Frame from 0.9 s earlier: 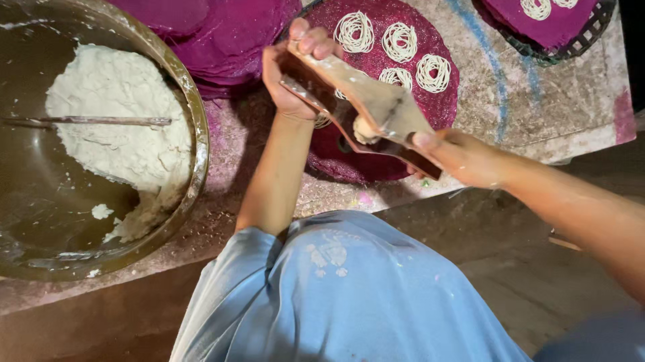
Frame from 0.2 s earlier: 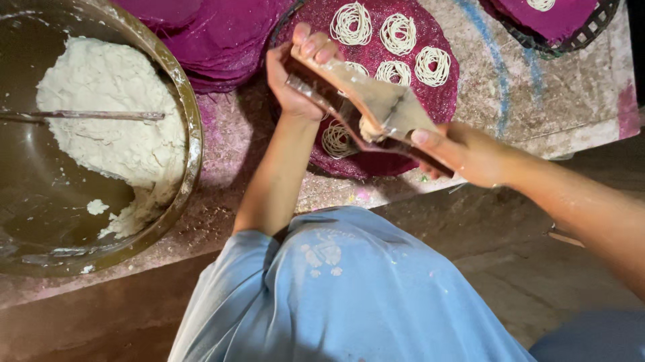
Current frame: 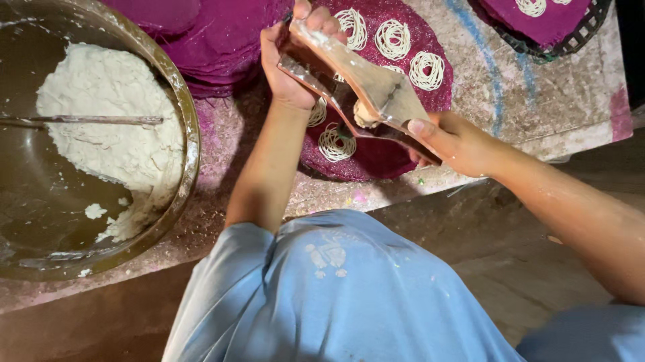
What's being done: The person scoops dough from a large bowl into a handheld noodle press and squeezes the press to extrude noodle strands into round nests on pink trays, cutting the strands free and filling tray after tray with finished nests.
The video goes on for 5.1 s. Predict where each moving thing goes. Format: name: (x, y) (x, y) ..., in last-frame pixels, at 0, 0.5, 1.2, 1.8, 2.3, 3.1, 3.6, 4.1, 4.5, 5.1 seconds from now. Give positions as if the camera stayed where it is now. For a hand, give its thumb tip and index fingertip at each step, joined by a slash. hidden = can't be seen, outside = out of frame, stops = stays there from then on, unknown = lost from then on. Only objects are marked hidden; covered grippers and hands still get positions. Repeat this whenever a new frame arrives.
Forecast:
wooden handheld noodle press: (371, 99) (389, 83) (399, 87) (414, 94) (418, 86) (471, 91) (468, 74) (477, 71) (474, 77) (443, 142)
left hand: (278, 25)/(302, 25) (329, 119)/(318, 80) (306, 2)/(336, 23) (324, 15)/(346, 34) (358, 50)/(379, 87) outside/(416, 15) outside/(413, 15) outside/(434, 5) (416, 45)/(428, 78) (370, 47)/(391, 76)
right hand: (416, 121)/(417, 151) (426, 115)/(419, 134) (439, 117)/(433, 150) (452, 115)/(453, 157) (457, 110)/(450, 137) (500, 115)/(487, 154) (500, 101)/(490, 130) (506, 101)/(502, 128) (500, 110)/(496, 129) (476, 160)/(467, 196)

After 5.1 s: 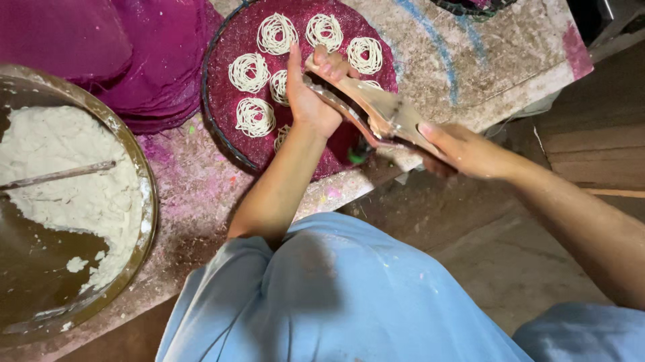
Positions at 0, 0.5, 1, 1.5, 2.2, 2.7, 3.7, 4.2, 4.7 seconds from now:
wooden handheld noodle press: (383, 117) (377, 112) (378, 98) (381, 84) (421, 88) (442, 108) stops
left hand: (292, 42)/(317, 65) (290, 55)/(310, 75) (292, 43)/(311, 61) (331, 78)/(351, 92) (212, 110)/(201, 93) (223, 97)/(209, 83) (227, 73)/(210, 52) (236, 66)/(215, 56) (236, 66)/(220, 51)
right hand: (426, 127)/(430, 165) (413, 124)/(426, 143) (416, 110)/(424, 122) (422, 108)/(428, 127) (429, 110)/(449, 103) (384, 67)/(393, 55) (386, 66)/(398, 68) (391, 68)/(401, 69) (389, 72)/(398, 74)

